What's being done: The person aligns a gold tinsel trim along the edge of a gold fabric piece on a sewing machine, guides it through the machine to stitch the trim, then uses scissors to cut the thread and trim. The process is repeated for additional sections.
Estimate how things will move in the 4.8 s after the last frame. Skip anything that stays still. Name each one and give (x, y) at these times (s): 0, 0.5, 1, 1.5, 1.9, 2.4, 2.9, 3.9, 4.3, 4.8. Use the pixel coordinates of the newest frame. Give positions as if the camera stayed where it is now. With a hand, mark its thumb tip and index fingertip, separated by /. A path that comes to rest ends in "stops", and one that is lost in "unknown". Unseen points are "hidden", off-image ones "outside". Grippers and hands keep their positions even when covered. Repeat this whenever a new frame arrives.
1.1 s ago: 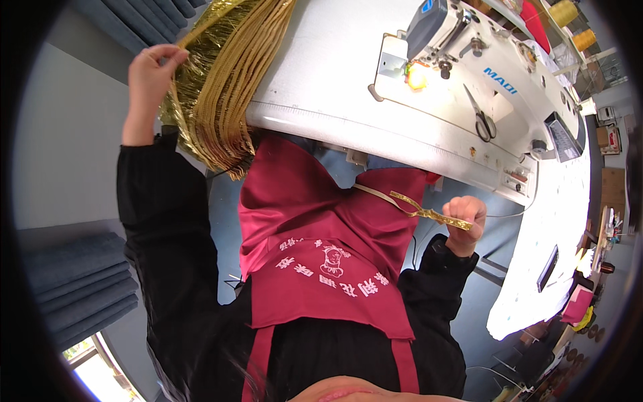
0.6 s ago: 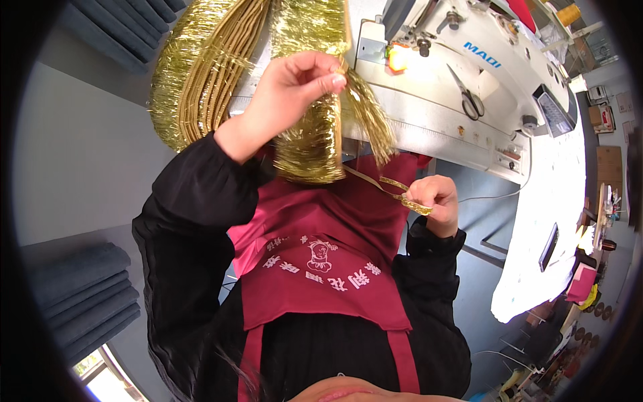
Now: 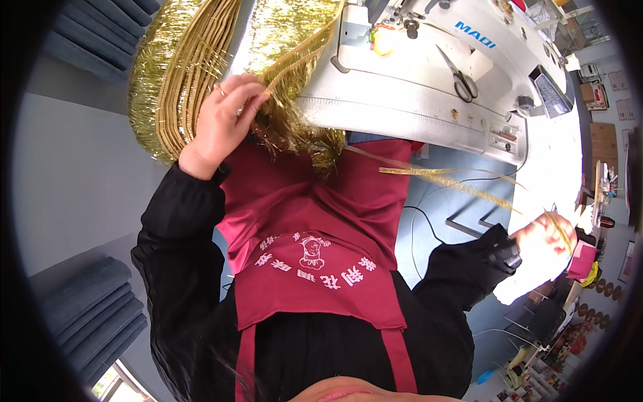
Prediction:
gold tinsel fringe strip: (291, 75) (272, 77) (280, 77) (284, 67) (292, 76) (293, 65) (300, 91) (304, 91) (299, 88) (294, 93)
narrow gold ribbon: (462, 186) (464, 212) (416, 192) (405, 175) (397, 163) stops
left hand: (264, 101)/(264, 93) (285, 136)/(293, 124) (295, 129)/(300, 114) (299, 193)/(303, 184) (282, 72)/(301, 55) (292, 129)/(321, 102) (286, 80)/(300, 69) (331, 39)/(336, 33) (333, 28)/(332, 23) (289, 66)/(289, 58)
right hand: (569, 242)/(561, 244) (582, 298)/(580, 295) (468, 183)/(469, 180) (320, 130)/(324, 128) (324, 145)/(329, 143) (340, 137)/(344, 131) (322, 117)/(326, 114) stops

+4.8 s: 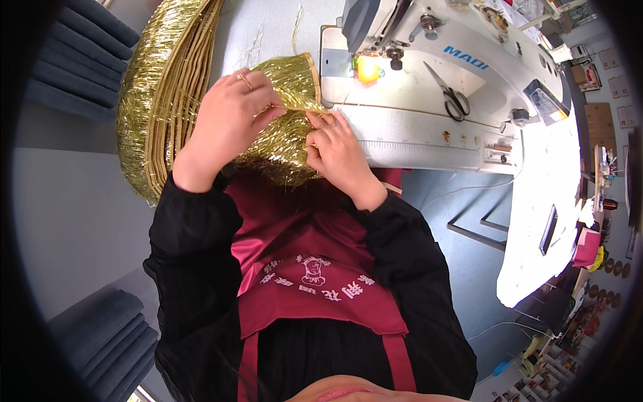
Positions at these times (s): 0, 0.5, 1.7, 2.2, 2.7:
gold tinsel fringe strip: (284, 131) (297, 177) (339, 193) (340, 197) (302, 185)
narrow gold ribbon: (393, 188) (344, 175) (358, 179) (360, 179) (320, 172)
left hand: (276, 108)/(275, 101) (324, 125)/(326, 129) (341, 172)/(354, 166) (339, 178)/(349, 173) (270, 163)/(272, 162)
right hand: (312, 146)/(315, 142) (333, 181)/(334, 174) (354, 177)/(362, 176) (347, 177)/(357, 176) (331, 151)/(323, 158)

